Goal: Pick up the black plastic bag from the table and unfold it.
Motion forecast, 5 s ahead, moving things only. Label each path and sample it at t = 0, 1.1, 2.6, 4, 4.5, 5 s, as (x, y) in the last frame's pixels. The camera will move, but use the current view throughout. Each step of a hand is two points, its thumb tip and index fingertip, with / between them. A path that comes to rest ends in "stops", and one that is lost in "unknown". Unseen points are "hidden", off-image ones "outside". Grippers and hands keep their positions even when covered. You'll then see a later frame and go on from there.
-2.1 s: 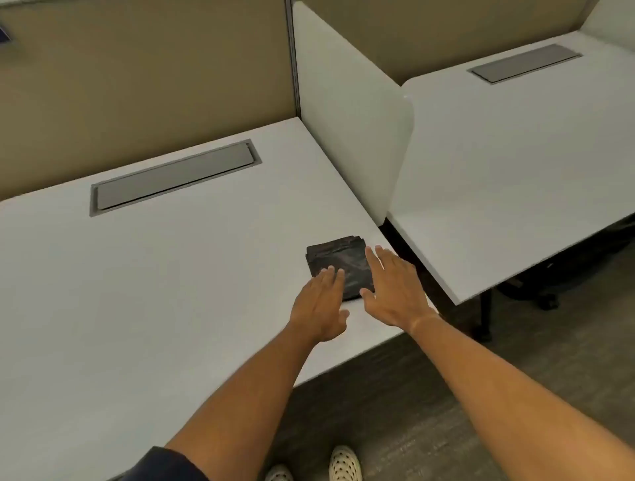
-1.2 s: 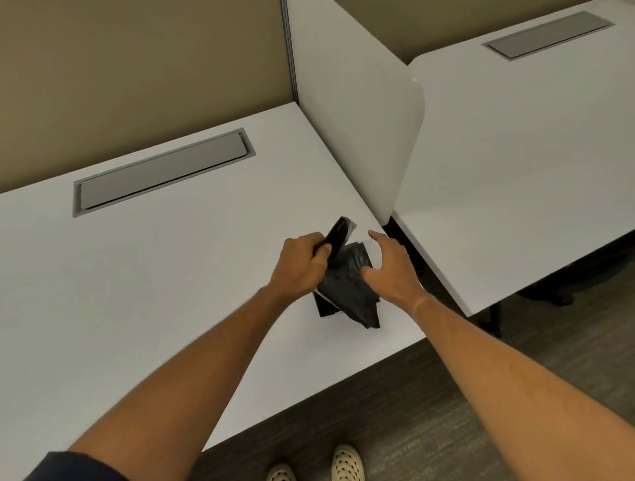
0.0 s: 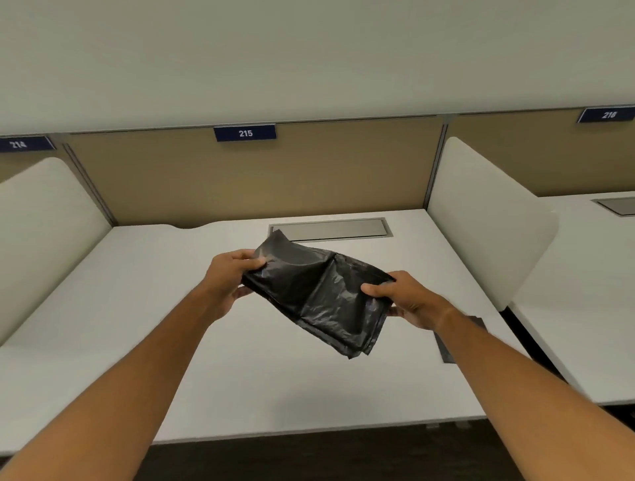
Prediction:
black plastic bag: (319, 293) (270, 307) (274, 294) (267, 290) (251, 272) (238, 293)
left hand: (263, 258)/(267, 260) (274, 274)/(277, 273) (271, 221)/(270, 210) (215, 220)/(223, 222) (172, 190)/(174, 196) (170, 182)/(177, 189)
right hand: (359, 288)/(360, 287) (263, 249)/(264, 268) (274, 211)/(273, 224) (294, 214)/(310, 217) (342, 178)/(360, 175) (229, 424)/(218, 412)

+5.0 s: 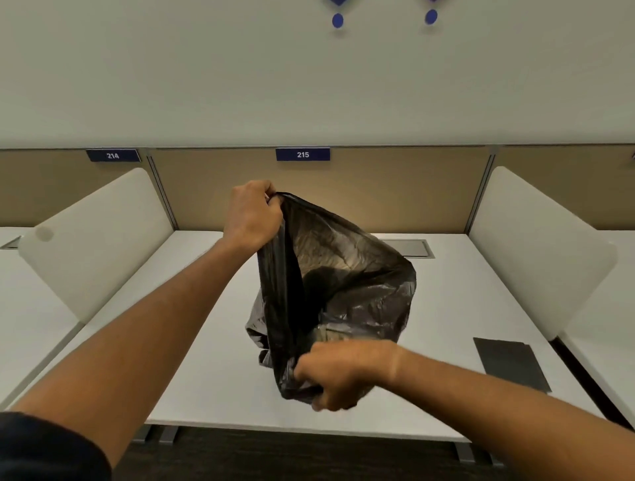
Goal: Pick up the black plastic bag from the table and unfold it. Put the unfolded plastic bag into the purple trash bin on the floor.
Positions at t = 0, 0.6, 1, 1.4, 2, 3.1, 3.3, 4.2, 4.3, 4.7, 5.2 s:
black plastic bag: (327, 288) (298, 310) (271, 310) (229, 371) outside outside outside outside outside outside outside
left hand: (276, 193)/(278, 198) (232, 198)/(236, 199) (164, 233)/(167, 233) (114, 298)/(120, 312) outside outside outside outside outside outside outside
right hand: (317, 398)/(304, 388) (376, 289)/(373, 281) (373, 264)/(373, 262) (310, 312)/(309, 328) outside outside outside outside outside outside outside

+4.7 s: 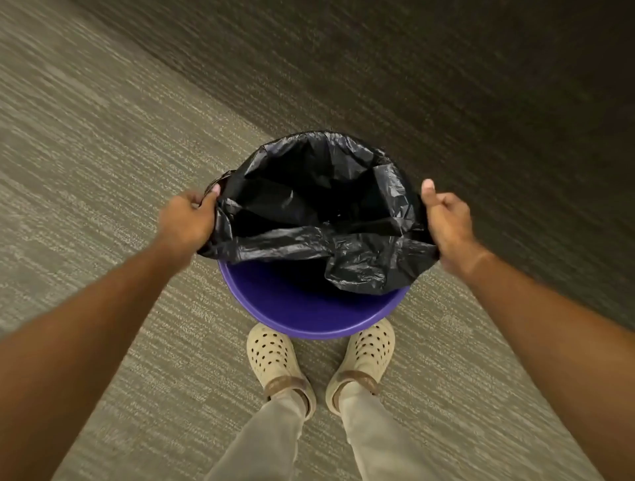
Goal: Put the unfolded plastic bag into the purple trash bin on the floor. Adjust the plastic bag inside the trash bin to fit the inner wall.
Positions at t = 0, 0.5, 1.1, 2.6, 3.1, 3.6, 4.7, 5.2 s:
black plastic bag: (319, 211) (322, 222) (321, 229) (319, 232) (323, 224) stops
left hand: (216, 185)/(215, 208) (223, 269)/(214, 248) (237, 303)/(243, 291) (189, 200)/(178, 192) (320, 280)/(316, 253) (319, 265)/(305, 248) (297, 270)/(291, 246) (298, 272)/(287, 245)
right hand: (423, 180)/(420, 206) (415, 283)/(423, 257) (383, 333)/(384, 315) (448, 221)/(447, 213) (311, 238)/(313, 232) (316, 233)/(319, 226) (318, 243)/(317, 229) (313, 239)/(317, 226)

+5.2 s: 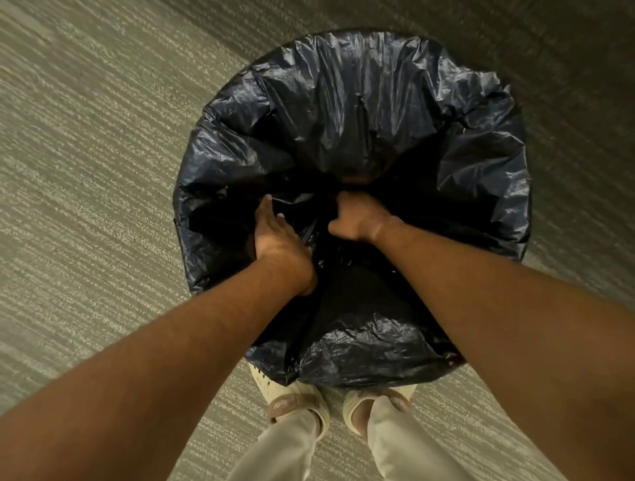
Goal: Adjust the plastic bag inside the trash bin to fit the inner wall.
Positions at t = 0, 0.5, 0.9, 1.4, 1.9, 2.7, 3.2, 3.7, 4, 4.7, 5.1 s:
black plastic bag: (351, 203) (346, 204) (349, 204) (348, 206) (350, 214) (353, 222) (351, 223) (346, 219) (350, 222) (352, 220) (347, 213)
left hand: (312, 267)/(296, 230) (327, 251)/(319, 203) (327, 264)/(309, 214) (321, 280)/(300, 222) (337, 222)/(326, 190) (217, 78)/(233, 115) (165, 154)/(210, 182) (167, 158)/(207, 185) (169, 222)/(175, 216) (158, 263)/(185, 261) (181, 275)/(212, 284)
right hand: (330, 221)/(335, 203) (347, 272)/(344, 219) (327, 211)/(330, 188) (317, 275)/(332, 240) (359, 209)/(361, 182) (488, 38)/(484, 127) (537, 122)/(477, 158) (538, 160)/(462, 190) (581, 201)/(524, 210) (592, 243)/(537, 250) (531, 258)/(482, 271)

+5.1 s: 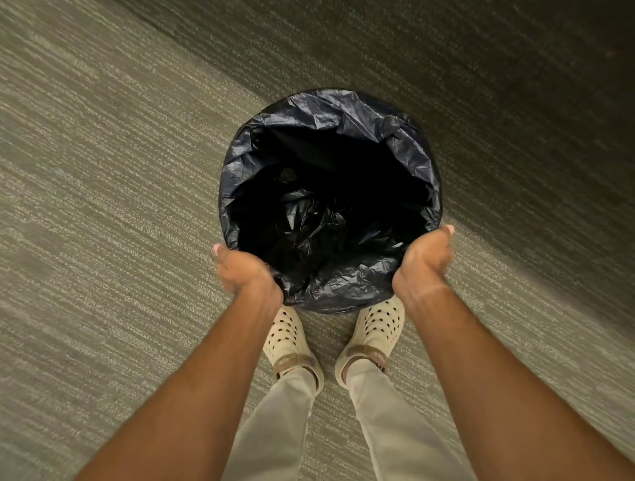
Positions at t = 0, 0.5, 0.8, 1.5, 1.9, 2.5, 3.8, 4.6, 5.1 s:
black plastic bag: (329, 201) (331, 206) (330, 202) (330, 200) (330, 201) (331, 201) (344, 176) outside outside
purple trash bin: (329, 205) (329, 205) (329, 205) (329, 205) (331, 204) (332, 204) (344, 176) outside outside
left hand: (218, 243)/(234, 257) (292, 301)/(270, 275) (288, 312)/(281, 289) (231, 258)/(252, 250) (234, 270)/(244, 250) (216, 220)/(234, 221) (227, 179)/(219, 149) outside outside
right hand: (446, 225)/(424, 239) (393, 294)/(409, 272) (391, 297)/(388, 275) (435, 263)/(416, 265) (421, 244)/(399, 241) (451, 221)/(431, 226) (438, 211)/(449, 190) outside outside

